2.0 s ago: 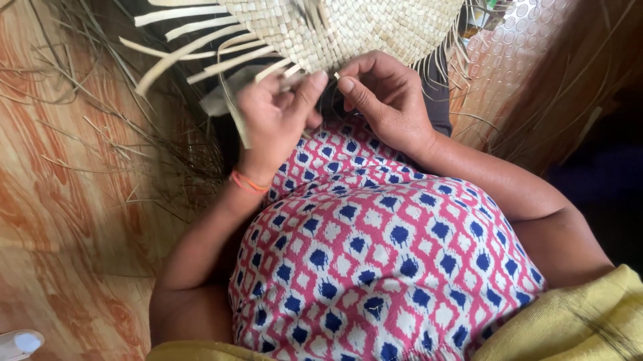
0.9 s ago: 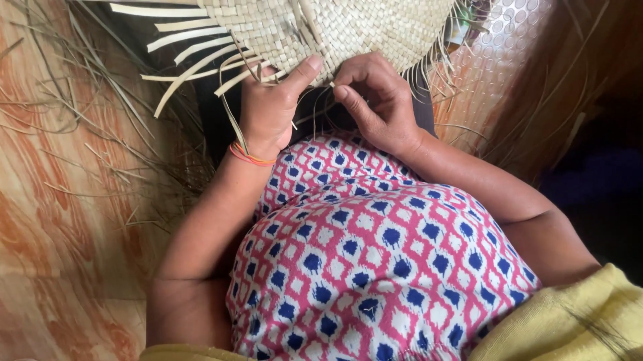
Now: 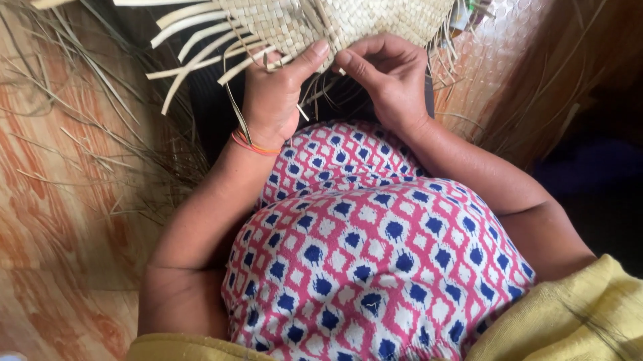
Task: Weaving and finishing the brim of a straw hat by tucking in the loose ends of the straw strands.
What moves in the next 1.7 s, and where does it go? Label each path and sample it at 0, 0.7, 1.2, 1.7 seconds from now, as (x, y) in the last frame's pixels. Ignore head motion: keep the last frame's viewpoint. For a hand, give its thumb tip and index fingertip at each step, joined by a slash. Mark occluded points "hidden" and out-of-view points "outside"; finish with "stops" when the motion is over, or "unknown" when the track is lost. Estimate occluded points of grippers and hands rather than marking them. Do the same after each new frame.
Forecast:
woven straw hat: (337, 20) (333, 38) (311, 53) hidden
left hand: (317, 56)/(310, 43) (314, 51)/(315, 48) (277, 40)/(276, 41) (164, 53)/(137, 73)
right hand: (344, 65)/(348, 63) (350, 66)/(345, 60) (334, 62)/(334, 52) unknown

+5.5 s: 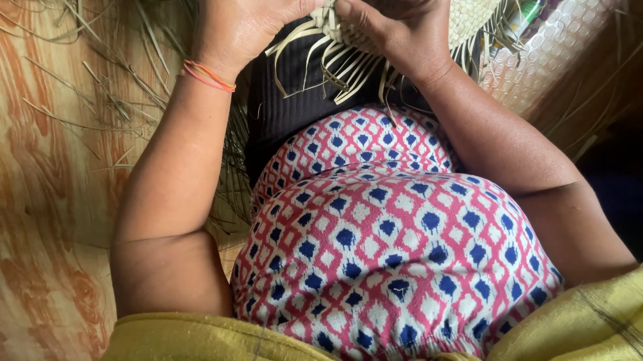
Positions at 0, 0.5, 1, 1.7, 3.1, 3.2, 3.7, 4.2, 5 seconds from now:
woven straw hat: (352, 32) (459, 20) (362, 36) (364, 10) (352, 14) (352, 14) (351, 17) stops
right hand: (344, 9)/outside outside/(359, 11) (356, 10)/(361, 1) (350, 33)/(344, 33) (348, 35)/(346, 38) (348, 35)/(346, 38) (350, 39)/(347, 37) (345, 40)/(345, 40) (345, 38)/(342, 41)

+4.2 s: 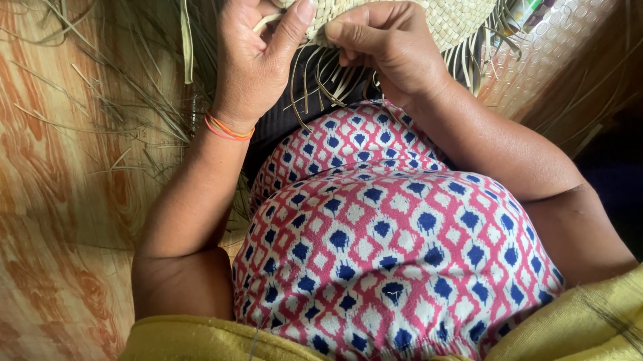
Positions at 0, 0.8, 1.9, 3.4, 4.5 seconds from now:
woven straw hat: (337, 6) (333, 7) (333, 10) (439, 25) outside
left hand: (309, 11)/(306, 1) (307, 11)/outside (309, 16)/outside (316, 8)/outside (328, 16)/(331, 4)
right hand: (333, 33)/(333, 33) (332, 31)/(330, 34) (331, 31)/(334, 34) (330, 19)/(329, 29) (331, 33)/(328, 24)

